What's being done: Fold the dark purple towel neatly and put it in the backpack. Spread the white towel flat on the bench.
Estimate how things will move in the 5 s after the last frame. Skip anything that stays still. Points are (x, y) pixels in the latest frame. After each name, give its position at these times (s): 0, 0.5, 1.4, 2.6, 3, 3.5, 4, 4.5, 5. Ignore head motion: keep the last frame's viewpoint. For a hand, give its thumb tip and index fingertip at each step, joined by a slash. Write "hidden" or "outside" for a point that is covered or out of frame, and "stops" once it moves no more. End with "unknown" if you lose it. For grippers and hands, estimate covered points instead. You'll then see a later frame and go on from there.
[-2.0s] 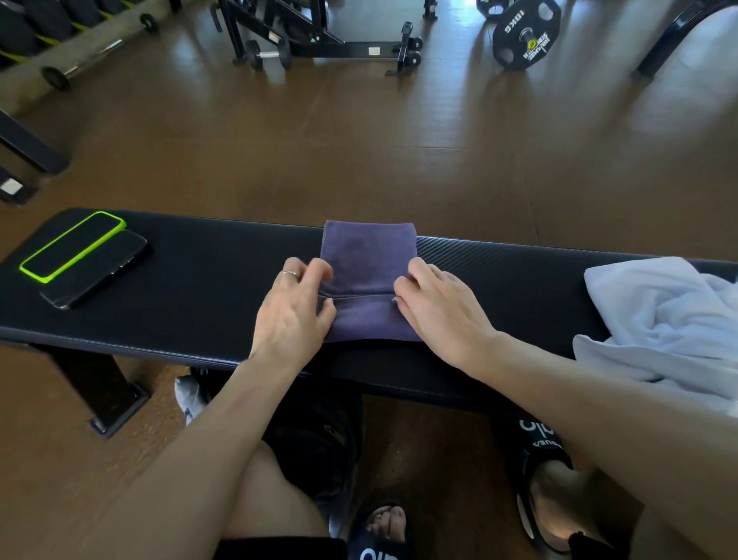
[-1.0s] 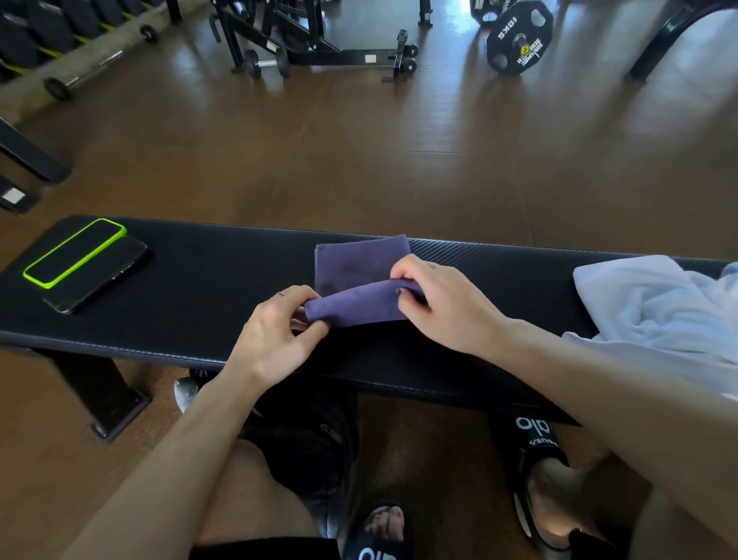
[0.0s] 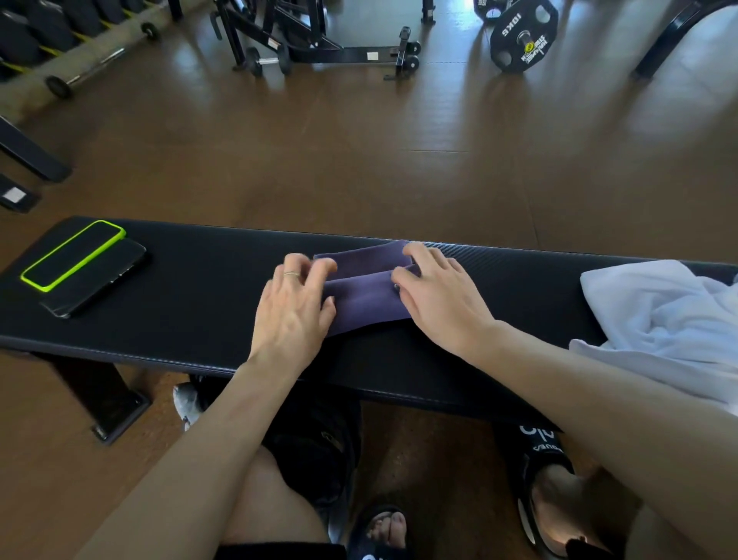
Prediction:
dark purple towel: (364, 291) (367, 289) (363, 313) (337, 362) (279, 389) (208, 396) hidden hidden hidden
white towel: (648, 323) (648, 323) (648, 323) (648, 323) (648, 323) (648, 323) (648, 323) (648, 323) (691, 396)
gray and black backpack: (306, 448) (306, 448) (306, 448) (306, 448) (306, 448) (286, 470) (248, 492) (235, 500) (235, 500)
left hand: (323, 301)/(326, 273) (337, 338)/(341, 299) (317, 304)/(313, 295) (304, 367)/(308, 354) (235, 398)/(239, 369) (192, 472)/(189, 458) (167, 513)/(197, 477) (231, 401)/(247, 389) (572, 360)/(562, 315)
right hand: (407, 287)/(405, 284) (414, 305)/(399, 287) (405, 281)/(395, 288) (349, 349)/(315, 312) (256, 399)/(294, 383) (215, 393)/(242, 383) (248, 461)/(250, 459) (288, 374)/(276, 380) (626, 306)/(607, 298)

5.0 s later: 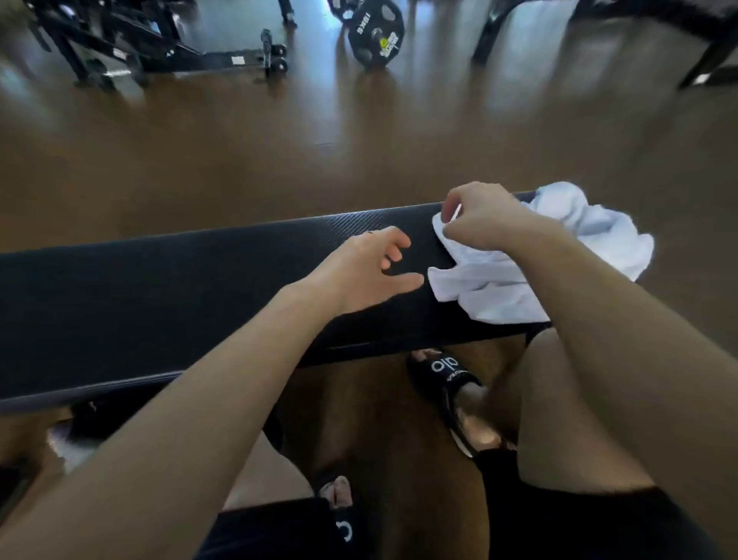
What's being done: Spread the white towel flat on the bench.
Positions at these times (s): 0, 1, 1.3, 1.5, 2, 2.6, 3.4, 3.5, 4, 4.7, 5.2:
white towel: (490, 275) (362, 236) (317, 244) (318, 243) (327, 263) (317, 228) (309, 260) (312, 262) (312, 282) (336, 272) (336, 271)
left hand: (421, 279)/(411, 247) (310, 215)/(280, 202) (201, 222)/(204, 216) (136, 221)/(131, 216) (302, 290)/(288, 261) (223, 197)/(214, 205) (195, 321)/(182, 320) (192, 329)/(180, 331) (173, 285)/(159, 275) (193, 233)/(191, 252) (207, 261)/(197, 259)
right hand: (454, 228)/(443, 226) (406, 195)/(394, 197) (351, 222)/(371, 232) (361, 204)/(371, 214) (341, 236)/(360, 247) (372, 191)/(370, 190) (457, 270)/(445, 269) (468, 285)/(450, 280) (387, 300)/(394, 289) (230, 280)/(225, 247) (232, 289)/(226, 253)

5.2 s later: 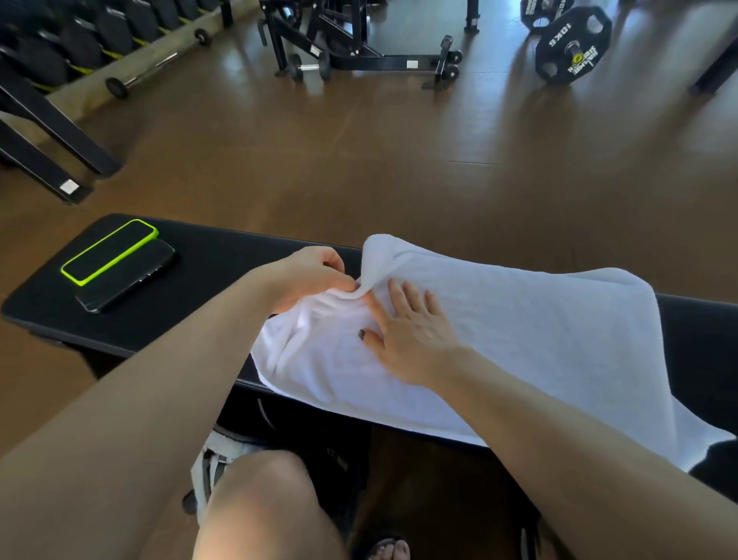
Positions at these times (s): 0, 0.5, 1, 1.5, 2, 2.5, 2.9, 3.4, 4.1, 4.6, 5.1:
white towel: (479, 341) (478, 343) (469, 339) (469, 340) (459, 354) (443, 349) (428, 349) (450, 374) (445, 352) (448, 349) (455, 353)
left hand: (351, 290)/(342, 285) (335, 272)/(326, 261) (265, 259)/(257, 238) (303, 278)/(301, 257) (296, 357)/(283, 299) (260, 377)/(255, 318) (516, 419)/(510, 335) (580, 475)/(589, 461) (634, 377)/(637, 316) (645, 414)/(634, 317) (682, 486)/(685, 388)
right hand: (365, 325)/(368, 284) (363, 326)/(366, 281) (362, 326)/(363, 280) (364, 326)/(365, 289) (319, 409)/(316, 353) (437, 440)/(423, 367) (661, 380)/(669, 345) outside (681, 318)/(663, 299) (628, 308)/(626, 281) (637, 296)/(642, 273)

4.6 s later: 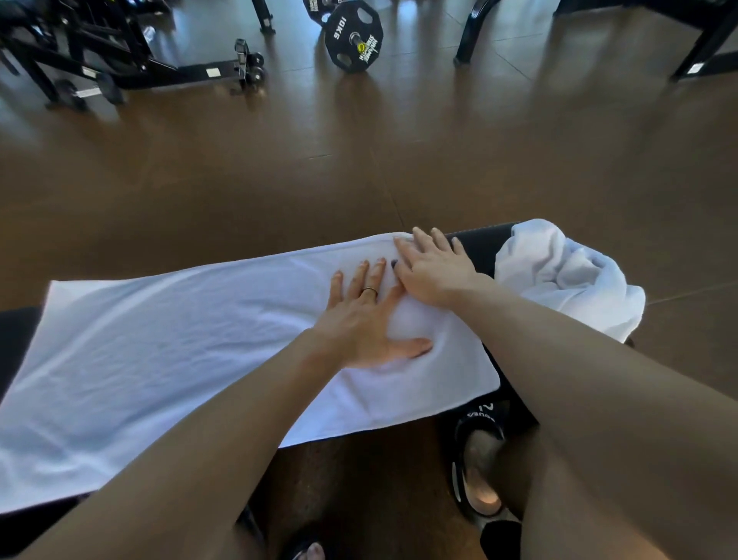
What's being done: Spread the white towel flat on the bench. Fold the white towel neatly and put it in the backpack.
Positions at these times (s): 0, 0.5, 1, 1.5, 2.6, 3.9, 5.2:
white towel: (242, 358) (240, 361) (229, 371) (226, 375) (226, 375) (226, 375) (208, 371)
left hand: (425, 341)/(402, 265) (451, 389)/(439, 310) (488, 412)/(502, 379) (364, 409)/(371, 344) (170, 342)/(153, 303) (304, 297)/(296, 258) (341, 349)/(325, 384)
right hand: (400, 259)/(399, 236) (404, 246)/(409, 225) (394, 253)/(399, 233) (383, 317)/(384, 280) (204, 337)/(201, 298) (370, 237)/(371, 235) (369, 195)/(357, 194)

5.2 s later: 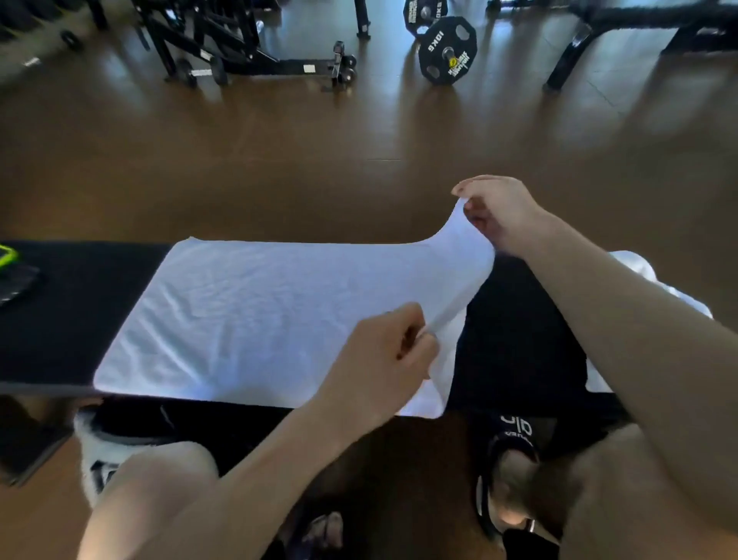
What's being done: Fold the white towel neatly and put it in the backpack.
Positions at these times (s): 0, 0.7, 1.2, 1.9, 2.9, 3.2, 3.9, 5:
white towel: (306, 321) (243, 317) (250, 330) (219, 305) (240, 232) (245, 228) (268, 210) (357, 290)
left hand: (429, 325)/(412, 352) (86, 369)/(69, 396) (108, 374)/(102, 381) (60, 350)/(64, 339) (66, 186)/(74, 171) (79, 166)/(79, 147) (100, 133)/(104, 117) (241, 330)/(252, 328)
right hand: (463, 199)/(452, 196) (204, 199)/(194, 201) (194, 245)/(193, 237) (214, 187)/(211, 181) (370, 111)/(352, 85) (385, 113)/(378, 105) (409, 105)/(403, 99) (474, 332)/(469, 341)

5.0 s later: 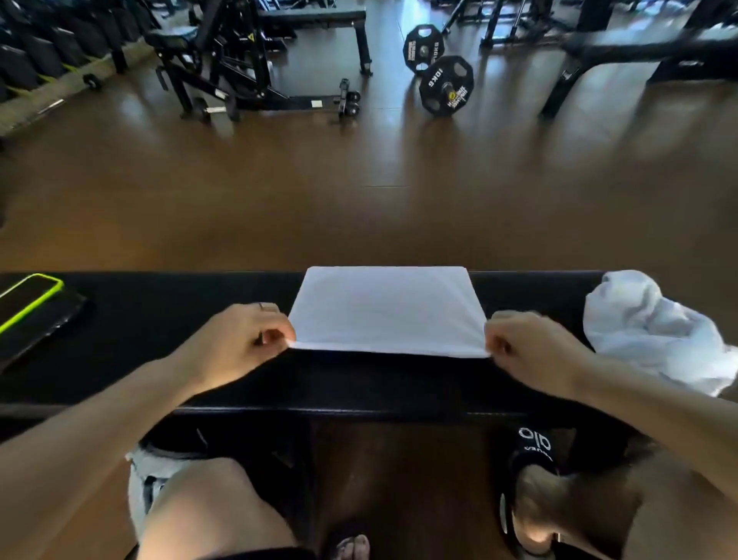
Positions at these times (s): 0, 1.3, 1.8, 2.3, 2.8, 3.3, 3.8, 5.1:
white towel: (389, 311) (388, 344) (388, 344) (388, 349) (381, 343) (382, 337) (340, 340) (322, 348)
left hand: (285, 349)/(295, 347) (373, 327)/(359, 293) (376, 285)/(363, 256) (372, 286)/(357, 263) (481, 421)/(488, 395) (469, 391)/(461, 395) (307, 375)/(316, 393) (262, 414)/(260, 438)
right hand: (499, 348)/(495, 356) (422, 326)/(442, 295) (412, 275)/(422, 253) (452, 268)/(454, 267) (454, 271)/(456, 260) (457, 259)/(456, 255) (364, 237)/(369, 222) (310, 263)/(310, 269)

